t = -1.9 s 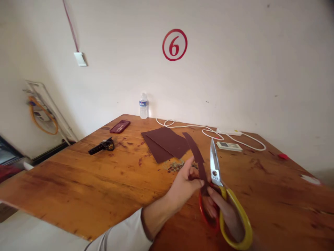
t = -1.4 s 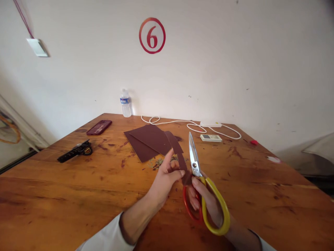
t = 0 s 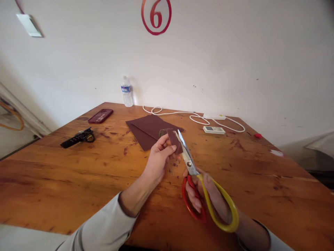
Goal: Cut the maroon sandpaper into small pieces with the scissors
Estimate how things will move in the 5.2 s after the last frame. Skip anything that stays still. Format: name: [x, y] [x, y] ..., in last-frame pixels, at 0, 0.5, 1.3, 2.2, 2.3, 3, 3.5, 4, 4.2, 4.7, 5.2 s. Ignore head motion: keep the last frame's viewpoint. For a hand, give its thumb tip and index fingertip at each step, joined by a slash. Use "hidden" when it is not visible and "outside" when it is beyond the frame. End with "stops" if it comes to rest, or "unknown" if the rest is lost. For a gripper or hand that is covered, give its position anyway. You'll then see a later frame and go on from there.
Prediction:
large scissors with red and yellow handles: [196, 174] [200, 186] [199, 189] [200, 190] [201, 189] stops
maroon sandpaper strip: [173, 138] [162, 130] [162, 130] [161, 129] [162, 129] [166, 131] [166, 131] [166, 131] [166, 132] [163, 129] [166, 131]
left hand: [179, 147]/[177, 135] [169, 137]/[166, 127] [170, 138]/[165, 125] [170, 139]/[165, 125] [170, 139]/[166, 125] [173, 139]/[170, 129] [174, 137]/[166, 144] [174, 137]/[165, 145] [174, 137]/[165, 144] [170, 134]/[163, 141] [174, 137]/[166, 144]
right hand: [191, 177]/[185, 168] [197, 188]/[189, 178] [208, 196]/[186, 190] [202, 194]/[187, 191] [201, 193]/[188, 192] [201, 194]/[190, 192] [203, 194]/[189, 190] [203, 193]/[191, 193] [200, 191]/[192, 194] [207, 194]/[189, 188] [208, 199]/[189, 189]

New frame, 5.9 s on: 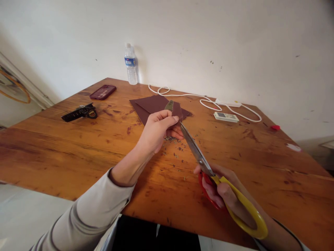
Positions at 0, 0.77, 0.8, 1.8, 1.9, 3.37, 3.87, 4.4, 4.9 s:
right hand: [219, 185]/[194, 174] [212, 180]/[199, 178] [212, 179]/[199, 178] [214, 176]/[196, 170] [212, 177]/[196, 171] unknown

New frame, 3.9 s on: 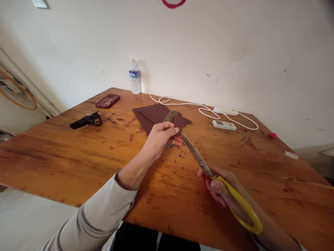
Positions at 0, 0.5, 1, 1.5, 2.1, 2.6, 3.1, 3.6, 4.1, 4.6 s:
right hand: [206, 178]/[200, 178] [203, 177]/[201, 179] [213, 178]/[198, 177] [212, 185]/[199, 178] [204, 180]/[200, 180] [216, 179]/[197, 181] [216, 180]/[199, 176] [214, 186]/[197, 177] stops

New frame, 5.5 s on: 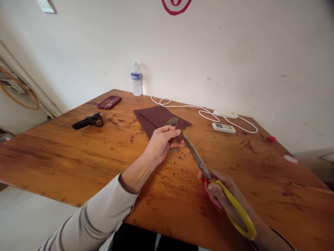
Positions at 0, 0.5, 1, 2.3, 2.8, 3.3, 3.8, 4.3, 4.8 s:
left hand: [182, 132]/[177, 135] [183, 131]/[175, 135] [184, 131]/[176, 138] [185, 132]/[177, 136] [188, 130]/[181, 134] [187, 130]/[181, 134] [187, 130]/[180, 135] [185, 127]/[179, 132] [186, 127]/[177, 133]
right hand: [206, 182]/[201, 185] [215, 183]/[196, 178] [210, 187]/[197, 179] [203, 180]/[199, 181] [205, 176]/[197, 180] [213, 179]/[195, 177] [206, 178]/[198, 181] [205, 178]/[198, 181] [212, 183]/[197, 176]

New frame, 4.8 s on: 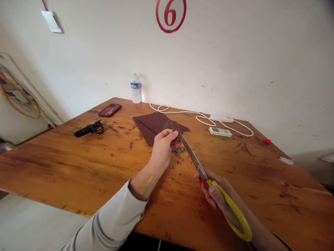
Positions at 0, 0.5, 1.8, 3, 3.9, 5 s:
right hand: [207, 185]/[194, 179] [204, 183]/[197, 180] [201, 180]/[199, 184] [204, 183]/[196, 179] stops

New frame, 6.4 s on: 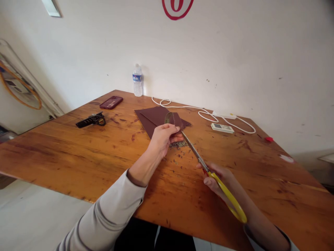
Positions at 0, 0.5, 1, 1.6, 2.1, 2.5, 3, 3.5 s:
right hand: [200, 177]/[197, 170] [201, 177]/[196, 170] [200, 175]/[199, 173] [201, 176]/[198, 174] [207, 175]/[198, 171] [205, 176]/[199, 173] [200, 174]/[201, 176] [205, 174]/[197, 170]

